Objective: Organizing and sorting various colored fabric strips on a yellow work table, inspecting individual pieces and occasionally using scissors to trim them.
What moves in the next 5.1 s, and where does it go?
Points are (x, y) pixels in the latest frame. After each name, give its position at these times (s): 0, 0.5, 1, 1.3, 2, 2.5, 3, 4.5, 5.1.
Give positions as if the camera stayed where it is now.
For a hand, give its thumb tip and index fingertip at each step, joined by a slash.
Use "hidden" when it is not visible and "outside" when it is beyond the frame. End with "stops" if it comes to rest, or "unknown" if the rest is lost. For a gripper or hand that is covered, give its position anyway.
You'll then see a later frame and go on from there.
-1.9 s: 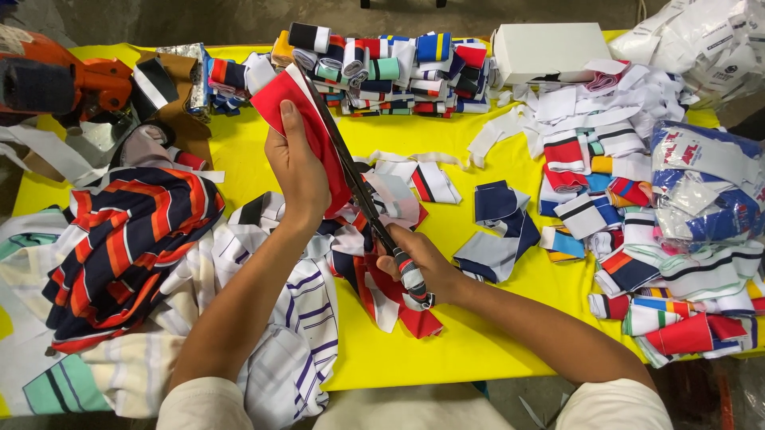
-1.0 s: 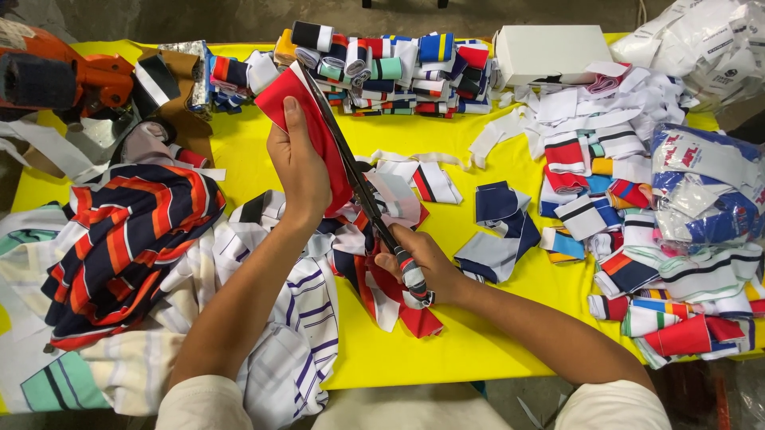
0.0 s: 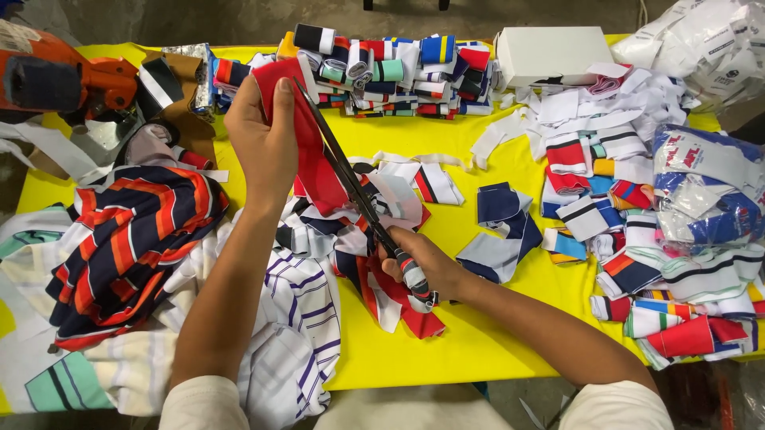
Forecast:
large black tailor's scissors: (366, 208) (374, 206) (372, 198) (376, 194) (375, 193) (368, 197) (372, 193) (385, 189) (379, 201)
red fabric strip with white edge: (308, 146) (328, 147) (323, 159) (331, 171) (320, 157) (321, 164) (328, 160) (328, 110) (317, 112)
left hand: (285, 82)/(291, 92) (308, 103)/(286, 71) (304, 116)/(284, 75) (311, 132)/(303, 127) (290, 141)/(286, 118) (291, 132)/(282, 131) (308, 121)/(298, 141) (297, 74)/(298, 68) (281, 72)/(291, 72)
right hand: (375, 261)/(379, 260) (381, 255)/(380, 254) (389, 232)/(392, 246) (395, 222)/(399, 241) (402, 221)/(402, 242) (395, 245)/(399, 249) (391, 260)/(396, 250) (394, 261)/(394, 247) (397, 276)/(392, 258)

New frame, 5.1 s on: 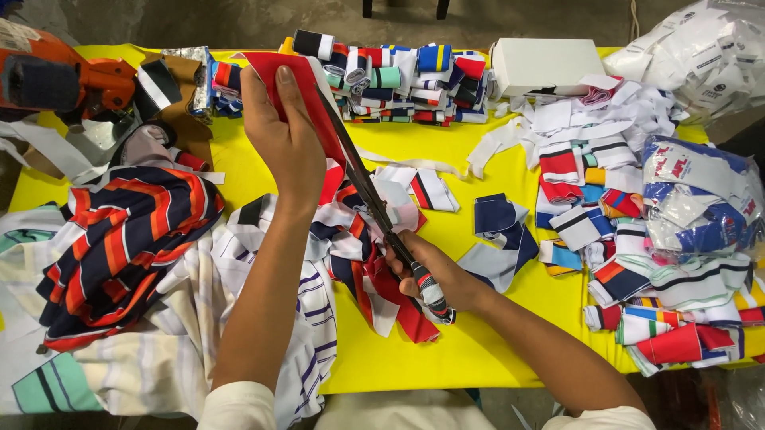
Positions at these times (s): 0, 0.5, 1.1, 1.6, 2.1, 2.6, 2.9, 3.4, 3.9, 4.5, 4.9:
large black tailor's scissors: (375, 205) (380, 205) (383, 203) (383, 204) (380, 204) (378, 204) (377, 205) (385, 201) (398, 197) (388, 204) (383, 203)
red fabric strip with white edge: (317, 117) (320, 116) (333, 121) (334, 123) (331, 123) (326, 121) (325, 122) (339, 118) (370, 123) (348, 127) (339, 124)
left hand: (282, 77)/(292, 78) (289, 75)/(295, 67) (301, 78)/(312, 75) (301, 81)/(305, 73) (295, 78)/(304, 72) (288, 81)/(293, 63) (286, 80)/(293, 64) (308, 84)/(312, 72) (364, 102)/(351, 85) (324, 93)/(343, 96) (310, 103)/(331, 97)
right hand: (392, 280)/(388, 262) (399, 275)/(388, 260) (393, 267)/(393, 261) (399, 272)/(388, 257) (397, 270)/(392, 263) (393, 270)/(393, 265) (387, 269)/(392, 264) (400, 277)/(392, 263) (410, 269)/(396, 253) (388, 281)/(391, 256) (387, 279)/(395, 261)

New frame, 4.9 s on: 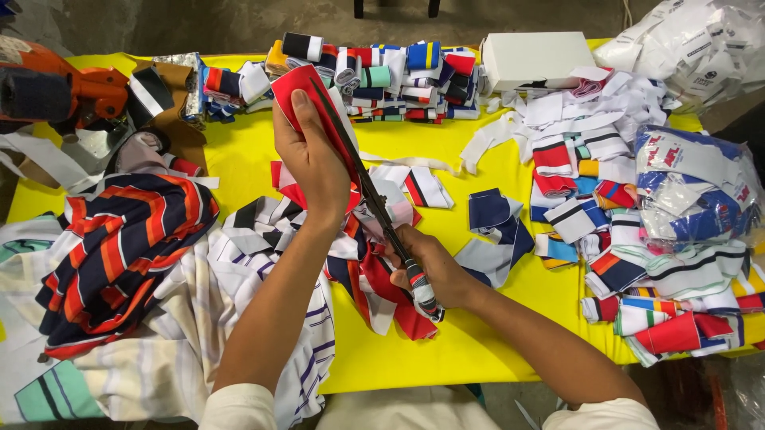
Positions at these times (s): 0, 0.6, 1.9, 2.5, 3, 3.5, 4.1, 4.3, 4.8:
large black tailor's scissors: (374, 201) (376, 202) (379, 202) (377, 203) (382, 201) (392, 195) (393, 194) (398, 192) (400, 190)
red fabric strip with white edge: (325, 123) (326, 127) (324, 126) (320, 126) (330, 127) (356, 133) (357, 134) (366, 135) (373, 144)
left hand: (295, 103)/(317, 97) (292, 98)/(314, 99) (285, 100)/(306, 89) (275, 100)/(293, 88) (294, 99)/(310, 87) (328, 108)/(338, 92) (331, 109)/(341, 92) (334, 114)/(352, 95) (345, 119)/(362, 100)
right hand: (381, 276)/(388, 258) (392, 267)/(389, 258) (398, 274)/(392, 264) (389, 269)/(392, 265) (398, 277)/(391, 260) (404, 269)/(392, 249) (411, 267)/(400, 252) (393, 257)/(396, 244) (400, 260)/(394, 243)

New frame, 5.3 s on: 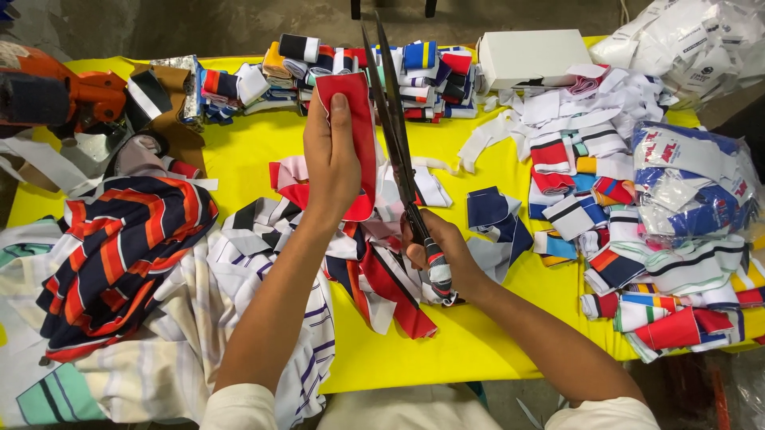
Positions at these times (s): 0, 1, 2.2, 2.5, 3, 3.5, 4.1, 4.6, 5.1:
large black tailor's scissors: (404, 179) (348, 247) (354, 250) (354, 250) (354, 250) (354, 250) (346, 250) (438, 223) (449, 157)
red fabric strip with white edge: (360, 141) (264, 195) (264, 195) (264, 195) (264, 195) (285, 184) (295, 186) (289, 195) (352, 175)
long thin white fabric trimming: (426, 164) (389, 159) (489, 106) (540, 137) (469, 143) (556, 100) (549, 109) hidden hidden
navy strip with orange stripe: (347, 277) (347, 277) (347, 277) (347, 277) (347, 277) (347, 277) (347, 277) (347, 277) (406, 185)
bunch of mixed colored fabric strips: (375, 248) (375, 248) (375, 248) (375, 248) (375, 248) (375, 248) (375, 248) (375, 248) (390, 240)
left hand: (339, 99)/(351, 89) (357, 185)/(354, 152) (388, 185)/(386, 149) (384, 170)/(382, 154) (379, 169)/(381, 154) (293, 195)/(275, 171) (298, 157)/(302, 147) (290, 175)/(286, 159) (427, 250)/(408, 197)
right hand: (399, 245)/(403, 239) (401, 284)/(391, 252) (594, 65)/(592, 51) (673, 80)/(670, 75) (471, 153)/(473, 145) (526, 100)/(547, 85) (356, 268)/(357, 231) (443, 237)/(441, 223) (438, 178)/(445, 170)

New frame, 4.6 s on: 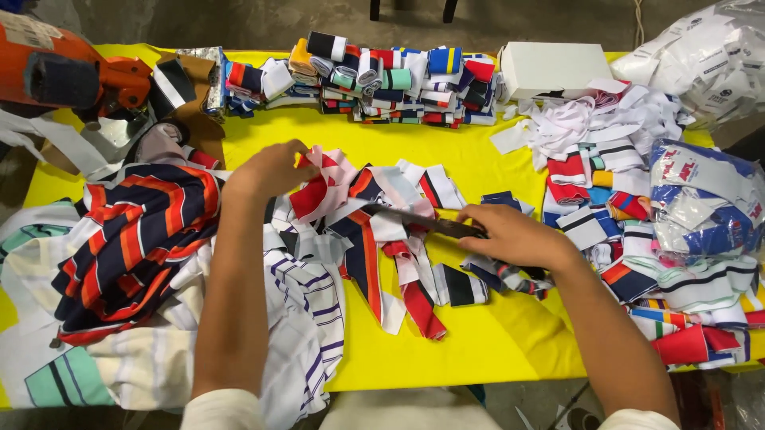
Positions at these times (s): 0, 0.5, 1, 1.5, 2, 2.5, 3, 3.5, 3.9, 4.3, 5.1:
large black tailor's scissors: (457, 229) (474, 164) (535, 173) (377, 182) (298, 203) (246, 226) stops
red fabric strip with white edge: (313, 191) (377, 177) (487, 192) stops
white cloth with purple stripes: (296, 311) (296, 311) (296, 311) (181, 214) (152, 215) (139, 194) stops
cream striped cloth: (149, 346) (149, 346) (149, 346) (169, 358) (152, 333) (152, 344) stops
navy strip with orange stripe: (363, 248) (437, 190) (419, 205) (419, 205) (419, 205) (419, 205) (433, 209) (465, 204) (480, 229) stops
black and white fabric strip: hidden hidden (378, 235) (378, 235) (378, 235) (378, 235) (378, 235) (378, 235) (378, 235) (423, 212) (435, 176)
bunch of mixed colored fabric strips: (400, 239) (413, 241) (437, 241) stops
left hand: (313, 171)/(309, 155) (441, 255)/(426, 201) (339, 344)/(352, 246) (65, 157)/(65, 126) (118, 250)/(122, 216) (131, 210)/(163, 154) (313, 175)/(319, 143) (423, 171)/(429, 145) (390, 190)/(399, 157) (416, 232)/(420, 199) (435, 157)/(447, 133)
right hand: (463, 243)/(461, 229) (464, 184)/(470, 177) (550, 180)/(549, 174) (369, 207)/(376, 209) (286, 221)/(302, 230) (253, 255)/(266, 260) (401, 198)/(393, 190) (434, 171)/(438, 161) (448, 142)/(433, 136) (446, 165)/(432, 135) (449, 176)/(441, 174)

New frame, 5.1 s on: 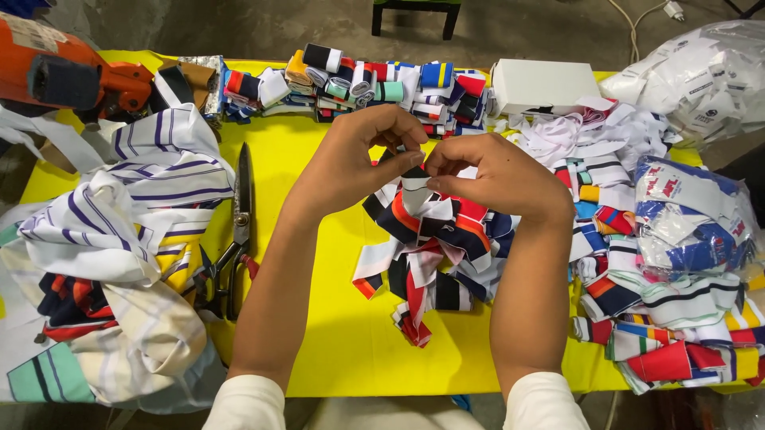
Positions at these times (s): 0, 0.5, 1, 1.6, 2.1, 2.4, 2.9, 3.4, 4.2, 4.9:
black and white fabric strip: (412, 182) (420, 162) (413, 140) (402, 145) (401, 131) (405, 145) (415, 132) (416, 135) (416, 134) (417, 127)
left hand: (415, 163)/(426, 141) (402, 179)/(416, 153) (401, 153)/(412, 139) (396, 140)/(413, 119) (406, 141)/(404, 81) (409, 145)/(412, 124) (412, 142)/(419, 131) (409, 142)/(415, 136) (412, 129)/(417, 125) (403, 119)/(410, 128)
right hand: (429, 183)/(422, 180) (450, 159)/(434, 169) (439, 151)/(431, 146) (450, 148)/(429, 124) (413, 149)/(422, 93) (425, 143)/(419, 97) (419, 144)/(419, 105) (434, 125)/(422, 128) (428, 126)/(414, 131) (425, 131)/(416, 126)

